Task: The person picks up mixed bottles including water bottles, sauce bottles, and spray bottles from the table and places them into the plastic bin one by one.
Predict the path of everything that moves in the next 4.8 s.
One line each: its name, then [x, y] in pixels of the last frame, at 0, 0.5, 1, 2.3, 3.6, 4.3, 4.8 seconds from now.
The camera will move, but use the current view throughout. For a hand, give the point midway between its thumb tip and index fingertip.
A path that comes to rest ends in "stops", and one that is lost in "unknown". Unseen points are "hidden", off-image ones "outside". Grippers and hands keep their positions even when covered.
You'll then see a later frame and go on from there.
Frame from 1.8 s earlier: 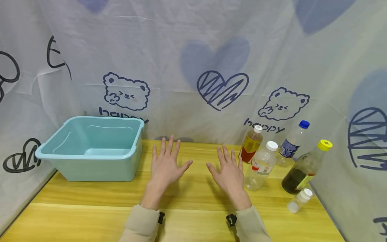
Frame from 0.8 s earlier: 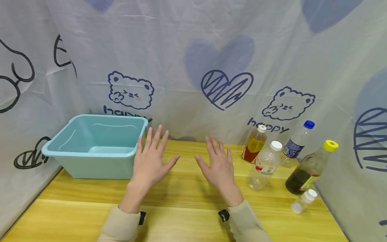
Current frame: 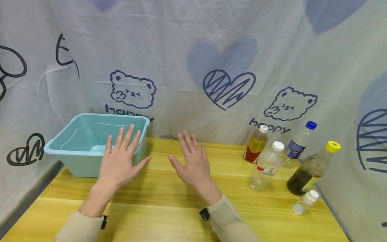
light blue plastic bin: [99, 145] [99, 145] [99, 145] [106, 145] [120, 149] [144, 155] [165, 160]
left hand: [146, 144] [131, 147] [109, 143] [80, 136] [95, 142] [118, 148] [139, 153]
right hand: [175, 144] [160, 145] [147, 140] [134, 139] [150, 144] [175, 152] [196, 157]

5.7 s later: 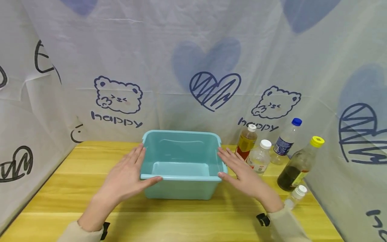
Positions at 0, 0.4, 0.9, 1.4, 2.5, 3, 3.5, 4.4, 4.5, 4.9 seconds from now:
small clear bottle with white cap: [295, 198] [295, 198] [295, 198] [295, 198] [295, 198] [291, 197] [291, 198] [286, 188] [285, 186] [277, 177]
right hand: [215, 160] [220, 158] [228, 160] [257, 161] [296, 178] [291, 183] [293, 184] [291, 175] [290, 173] [285, 164]

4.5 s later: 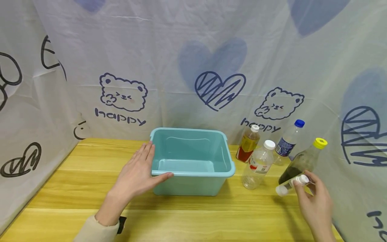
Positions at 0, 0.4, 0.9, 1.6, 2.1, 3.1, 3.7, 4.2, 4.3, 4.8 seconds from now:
small clear bottle with white cap: [292, 186] [286, 176] [277, 167] [262, 149] [242, 140] [203, 128] [183, 123] [171, 132] [170, 135] [164, 145]
right hand: [293, 173] [289, 164] [282, 155] [269, 138] [246, 131] [203, 119] [181, 115] [169, 124] [167, 126] [163, 138]

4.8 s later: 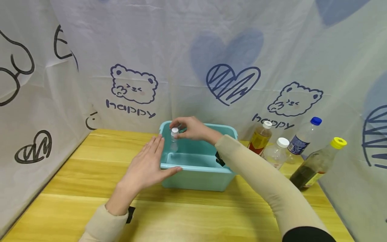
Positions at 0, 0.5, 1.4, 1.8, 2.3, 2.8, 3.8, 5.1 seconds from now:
small clear bottle with white cap: [174, 140] [173, 148] stops
right hand: [172, 132] [171, 139] [171, 140] [173, 134] [181, 124] [193, 120] [243, 119] [273, 152]

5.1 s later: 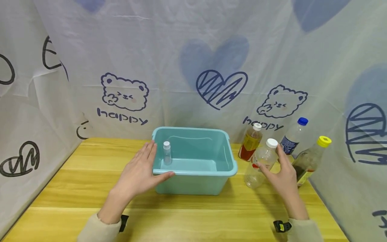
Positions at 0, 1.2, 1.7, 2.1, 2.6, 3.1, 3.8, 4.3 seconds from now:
clear water bottle with red and white label: [261, 163] [261, 164] [264, 162] [268, 158] [272, 149] [274, 140] [263, 128] [247, 124]
right hand: [264, 152] [263, 154] [266, 151] [270, 148] [275, 141] [278, 134] [268, 122] [250, 118]

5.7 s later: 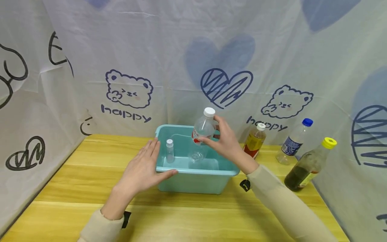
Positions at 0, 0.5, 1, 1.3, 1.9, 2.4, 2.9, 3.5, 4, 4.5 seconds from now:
clear water bottle with red and white label: [202, 135] [194, 145] [193, 148] [191, 147] [188, 145] stops
right hand: [203, 127] [194, 134] [191, 139] [191, 137] [190, 135] [191, 133] [200, 132] [219, 124] [234, 124] [251, 127]

